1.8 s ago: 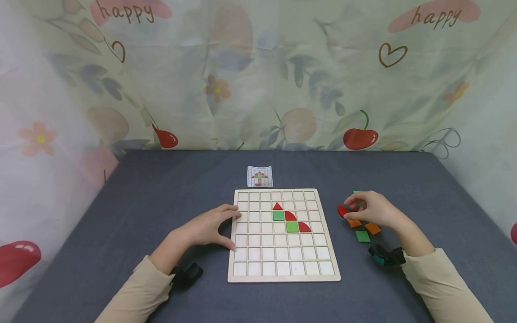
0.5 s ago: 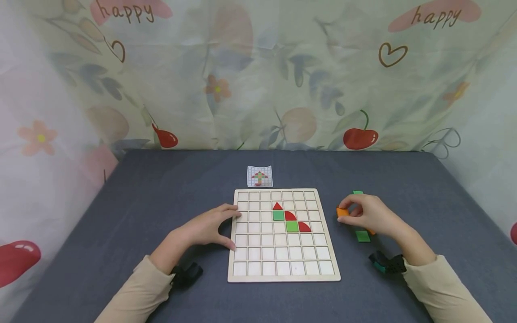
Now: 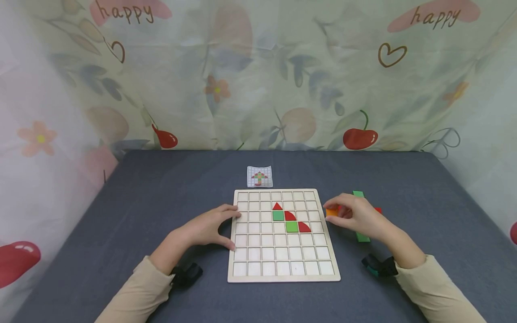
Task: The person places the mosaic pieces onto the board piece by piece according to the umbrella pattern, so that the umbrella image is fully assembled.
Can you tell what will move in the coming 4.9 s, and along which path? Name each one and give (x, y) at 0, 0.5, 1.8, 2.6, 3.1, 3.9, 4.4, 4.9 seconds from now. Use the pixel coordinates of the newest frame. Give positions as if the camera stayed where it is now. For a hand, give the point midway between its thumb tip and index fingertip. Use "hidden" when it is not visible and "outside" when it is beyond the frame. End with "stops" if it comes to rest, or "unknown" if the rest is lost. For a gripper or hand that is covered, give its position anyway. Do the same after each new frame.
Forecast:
orange square tile: (332, 212) (322, 216) (293, 221) (282, 226) stops
right hand: (323, 213) (315, 217) (291, 220) (281, 225) (279, 226) (295, 216) (335, 199) (355, 192)

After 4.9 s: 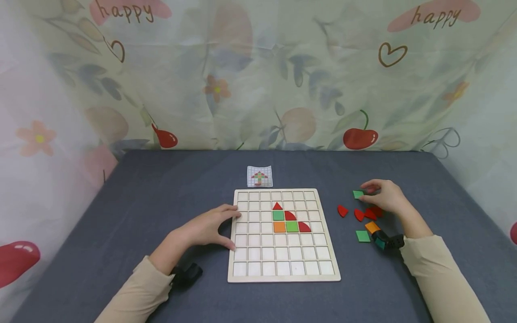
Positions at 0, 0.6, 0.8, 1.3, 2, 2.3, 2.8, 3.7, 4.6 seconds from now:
green square tile: (359, 194) (358, 194) (357, 195) (346, 195) (320, 199) (310, 204) (298, 211) (278, 222) (268, 227)
right hand: (355, 192) (356, 195) (354, 195) (344, 195) (320, 200) (311, 204) (299, 212) (278, 223) (269, 226)

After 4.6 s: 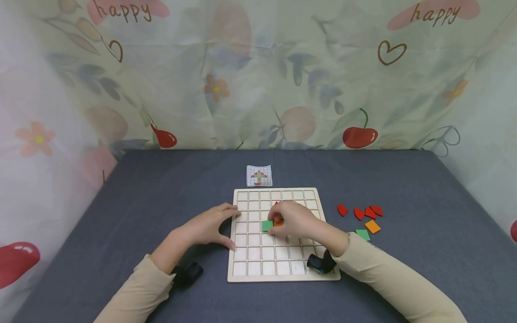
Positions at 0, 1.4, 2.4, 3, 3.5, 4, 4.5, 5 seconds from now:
red quarter-circle tile: (343, 210) (343, 210) (342, 209) (340, 204) (333, 199) (320, 201) (307, 201) (292, 207)
right hand: (269, 226) (289, 214) (335, 208) (333, 203) (326, 199) (314, 201) (303, 200) (292, 204)

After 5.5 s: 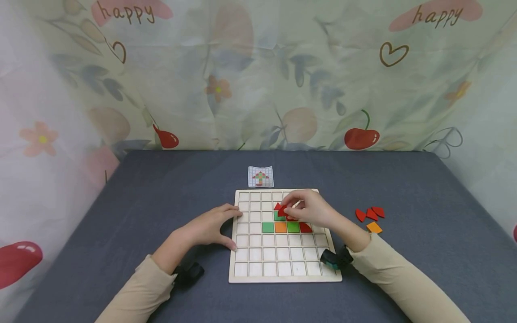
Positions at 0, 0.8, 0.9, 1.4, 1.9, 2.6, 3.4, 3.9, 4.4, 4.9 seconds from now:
red quarter-circle tile: (283, 211) (269, 216) stops
red quarter-circle tile: (360, 215) (360, 215) (360, 215) (360, 215) (360, 215) (360, 215) (360, 214) (357, 209) (342, 203) (325, 207)
right hand: (283, 207) (270, 210) (270, 211) (269, 213) (269, 213) (302, 198) (352, 212) (350, 210) (336, 203) (319, 208)

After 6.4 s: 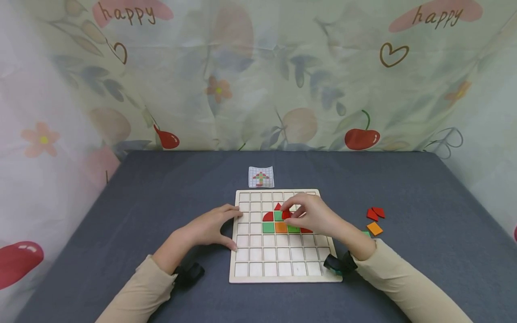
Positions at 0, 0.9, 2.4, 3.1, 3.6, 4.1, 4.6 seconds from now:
red quarter-circle tile: (286, 215) (268, 221) (256, 228) stops
right hand: (283, 215) (265, 223) (255, 228) (285, 213) (333, 211) (356, 234) (355, 233)

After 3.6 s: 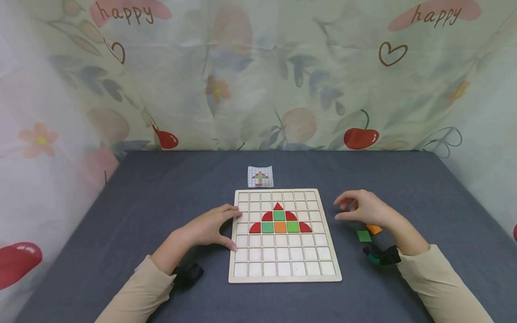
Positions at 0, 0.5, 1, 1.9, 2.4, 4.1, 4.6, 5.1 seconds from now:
green square tile: (364, 236) (363, 235) (361, 233) (336, 222) (323, 222) (287, 238) (282, 239) (282, 240)
right hand: (332, 211) (355, 234) (354, 232) (330, 223) (319, 223) (284, 238) (280, 238) (279, 239)

